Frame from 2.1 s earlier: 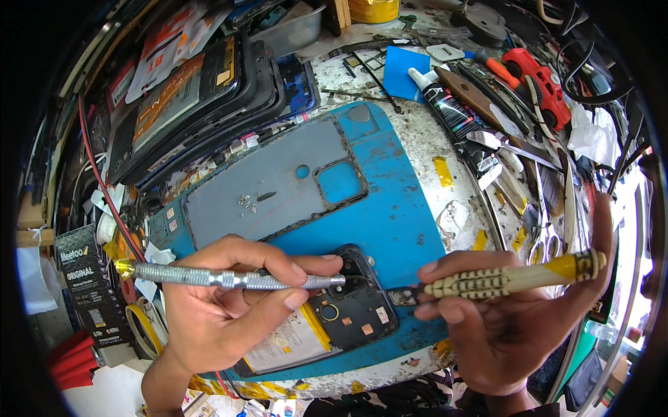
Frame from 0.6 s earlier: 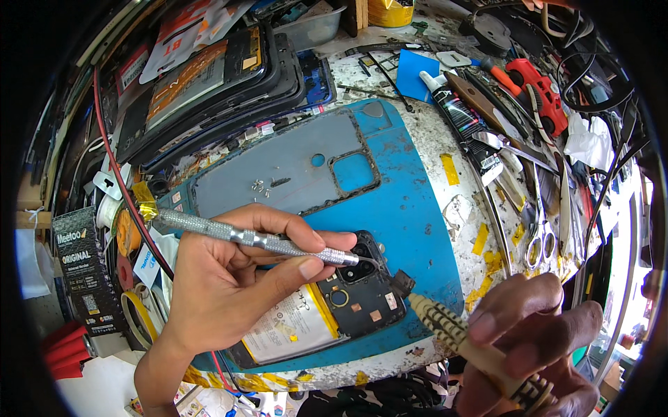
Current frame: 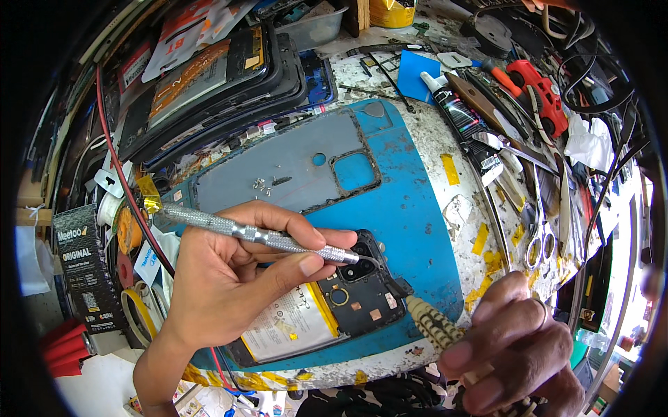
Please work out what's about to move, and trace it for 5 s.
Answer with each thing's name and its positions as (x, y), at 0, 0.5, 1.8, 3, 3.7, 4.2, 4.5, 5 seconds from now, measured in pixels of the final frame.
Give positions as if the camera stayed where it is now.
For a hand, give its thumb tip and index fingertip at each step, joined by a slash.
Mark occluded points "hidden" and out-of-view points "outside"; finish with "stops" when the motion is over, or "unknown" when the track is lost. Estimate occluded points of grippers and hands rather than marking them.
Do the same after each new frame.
silver metal precision pry knife: (259, 236) (259, 235) (261, 234) (263, 239) (258, 231) (266, 223) (265, 218) (236, 205)
cream-handled screwdriver: (459, 349) (459, 366) (480, 345) (550, 242) (481, 186) stops
black square camera lens cover: (357, 262) (357, 262) (357, 262) (357, 262) (357, 262) (357, 262) (357, 262) (373, 231)
left hand: (311, 258)/(303, 237) (312, 259)/(313, 238) (315, 255)/(329, 231) (310, 258)/(325, 235) (318, 255)/(330, 228) (327, 250)/(339, 226) (330, 252)/(340, 229) (296, 226)/(313, 207)
right hand: (452, 416)/(480, 413) (465, 416)/(508, 410) (532, 402)/(536, 365) (554, 243)/(644, 164) (403, 276)/(404, 263) (411, 269)/(417, 254) (404, 269)/(414, 244) (418, 244)/(417, 217)

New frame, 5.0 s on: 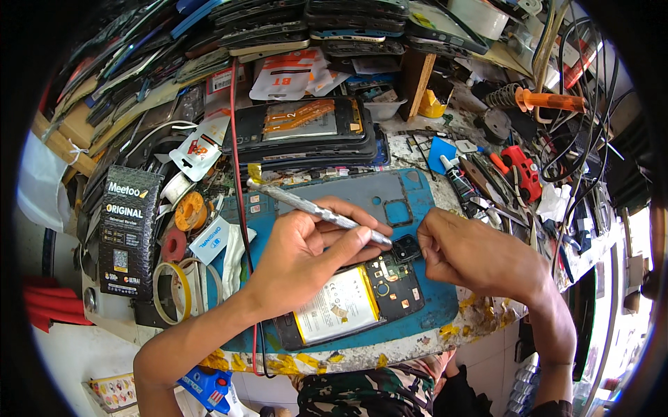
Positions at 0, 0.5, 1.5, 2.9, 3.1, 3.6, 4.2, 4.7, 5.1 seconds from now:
silver metal precision pry knife: (324, 214) (319, 181) (365, 246) (278, 249) (256, 225) (275, 216) (361, 246) (252, 255) (448, 224)
black square camera lens cover: (406, 248) (396, 261) hidden (292, 268) (293, 260) (323, 251) (372, 275) (529, 243) (554, 304)
left hand: (366, 235)/(374, 226) (369, 249)/(331, 238) (337, 283)/(315, 252) (294, 289)/(260, 255) (295, 280)/(264, 239) (322, 277)/(285, 236) (358, 302)/(358, 231) (261, 269)/(272, 301) (472, 256)/(434, 212)
right hand: (429, 265)/(431, 247) (420, 275)/(423, 257) (371, 263)/(376, 243) (352, 209)/(333, 202) (465, 174)/(469, 165) (497, 172)/(503, 159) (387, 301)/(386, 256) (507, 273)/(540, 241) (541, 325)/(560, 298)

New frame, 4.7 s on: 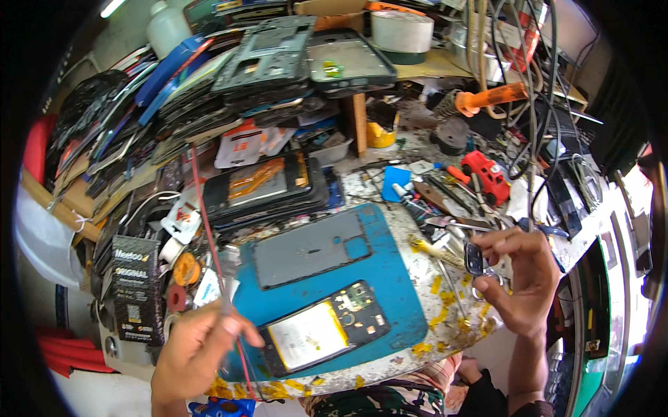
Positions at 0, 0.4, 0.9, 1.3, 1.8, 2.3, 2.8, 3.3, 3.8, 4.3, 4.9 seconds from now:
silver metal precision pry knife: (229, 302) (406, 249) stops
black square camera lens cover: (474, 259) (523, 309) (413, 313) (371, 298) (357, 313) (352, 310) (352, 313) (355, 315) (361, 317) (358, 312) hidden
opened black smartphone with exposed battery: (324, 327) (324, 327) (328, 328) (332, 334) (325, 343) (324, 349) (322, 351) (322, 354) stops
left hand: (233, 313)/(253, 337) (436, 275)/(395, 239) (359, 349)/(343, 301) (329, 372)/(314, 327) (333, 382)/(333, 336) (340, 382)/(344, 338) (340, 383)/(346, 341) (341, 390)/(341, 342) (344, 402)/(339, 345) (356, 401)/(352, 334) (364, 404)/(359, 341)
right hand: (467, 287)/(495, 250) (516, 331)/(540, 297) (423, 329)/(430, 312) (393, 310)/(386, 295) (389, 324)/(370, 311) (383, 321)/(368, 308) (384, 323)/(371, 310) (393, 327)/(376, 312) (406, 329)/(380, 314) (402, 329)/(368, 307) (386, 319)/(361, 299)

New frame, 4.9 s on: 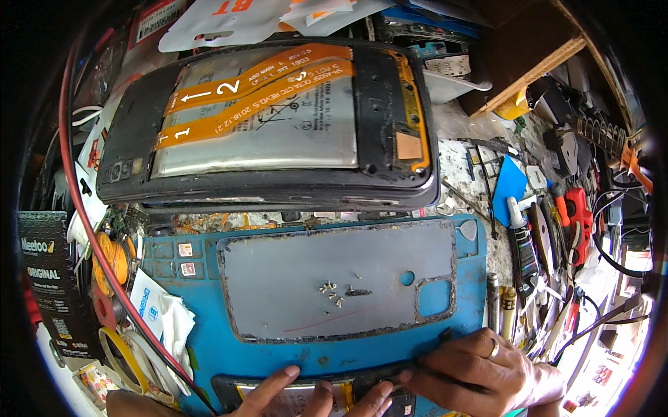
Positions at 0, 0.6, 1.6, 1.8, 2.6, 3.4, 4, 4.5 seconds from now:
cream-handled screwdriver: (508, 315) (508, 315) (508, 315) (508, 315) (567, 319) (565, 361) (534, 233) (506, 260)
opened black smartphone with exposed battery: (318, 400) (316, 402) (318, 387) (317, 387) (328, 388) (311, 387) (318, 389) (317, 400)
left hand: outside/(380, 400) outside/(374, 407) outside/(358, 387) outside/(354, 382) outside/(344, 377) outside/(336, 384) outside/(328, 388) outside/(313, 362)
right hand: (427, 387)/(413, 375) (427, 387)/(417, 374) (526, 344)/(520, 343) (553, 336)/(562, 327) (538, 337)/(563, 306) (503, 356)/(645, 251) (470, 244)/(612, 138) (437, 272)/(588, 169)

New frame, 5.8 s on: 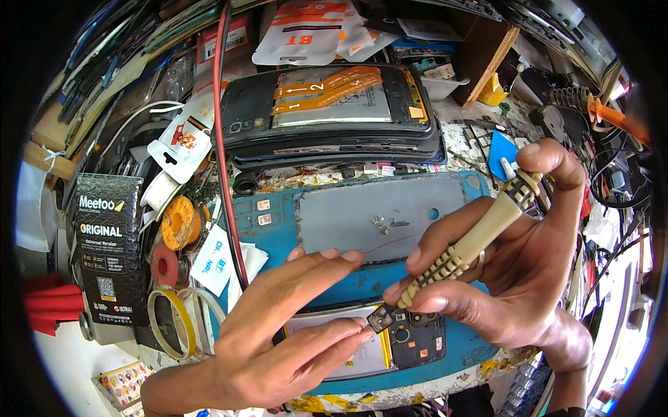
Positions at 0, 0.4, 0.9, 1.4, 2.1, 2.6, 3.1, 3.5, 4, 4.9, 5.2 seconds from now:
cream-handled screwdriver: (470, 248) (493, 281) (541, 270) (534, 306) (529, 322) (518, 339) (502, 349) (490, 348) (485, 367) (495, 358) (498, 350)
left hand: (348, 339)/(356, 322) (345, 335)/(343, 315) (369, 374)/(372, 302) (360, 399)/(389, 316) outside/(396, 335) (363, 401)/(385, 322) (367, 394)/(390, 316) (364, 392)/(386, 318) outside/(391, 337) outside/(396, 327) outside/(402, 321)
right hand: (422, 301)/(516, 130) (430, 344)/(482, 201) (484, 323)/(544, 162) (519, 331)/(540, 249) (506, 362)/(492, 318) (455, 358)/(472, 330) (462, 359)/(485, 341) (441, 365)/(474, 331) (450, 407)/(492, 367) (478, 388)/(525, 365) (480, 380)/(516, 353)

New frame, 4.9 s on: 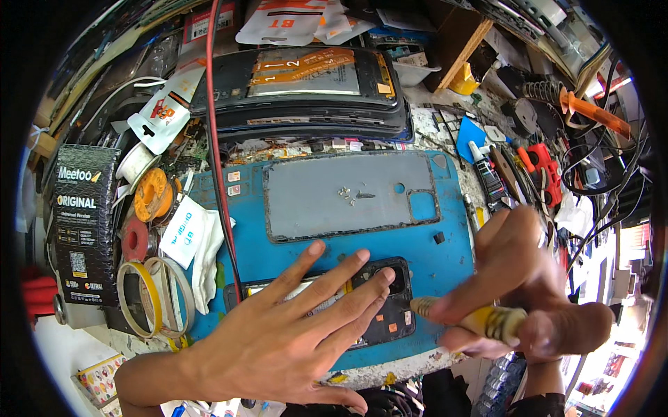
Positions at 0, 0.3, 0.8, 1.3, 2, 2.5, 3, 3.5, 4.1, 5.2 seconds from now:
cream-handled screwdriver: (470, 317) (470, 311) (451, 304) (492, 253) (475, 234) (495, 309) (452, 343) (428, 389) (425, 391) (472, 335)
opened black smartphone with exposed battery: (334, 308) (334, 307) (332, 308) (336, 311) (337, 312) (335, 312) (339, 310) (341, 311) (348, 313) (339, 308)
left hand: (364, 407)/(365, 303) (360, 407)/(370, 297) (340, 404)/(354, 304) (355, 389)/(349, 309) (354, 352)/(352, 304) (344, 380)/(360, 323) (339, 376)/(349, 337) (343, 383)/(381, 326) (348, 389)/(358, 341) (346, 398)/(359, 335)
right hand: (454, 361)/(503, 328) (456, 351)/(492, 316) (390, 371)/(419, 296) (454, 302)/(525, 164) (441, 287)/(537, 136) (448, 351)/(436, 303) (405, 371)/(403, 328) outside/(410, 356) outside (430, 381)/(444, 319)

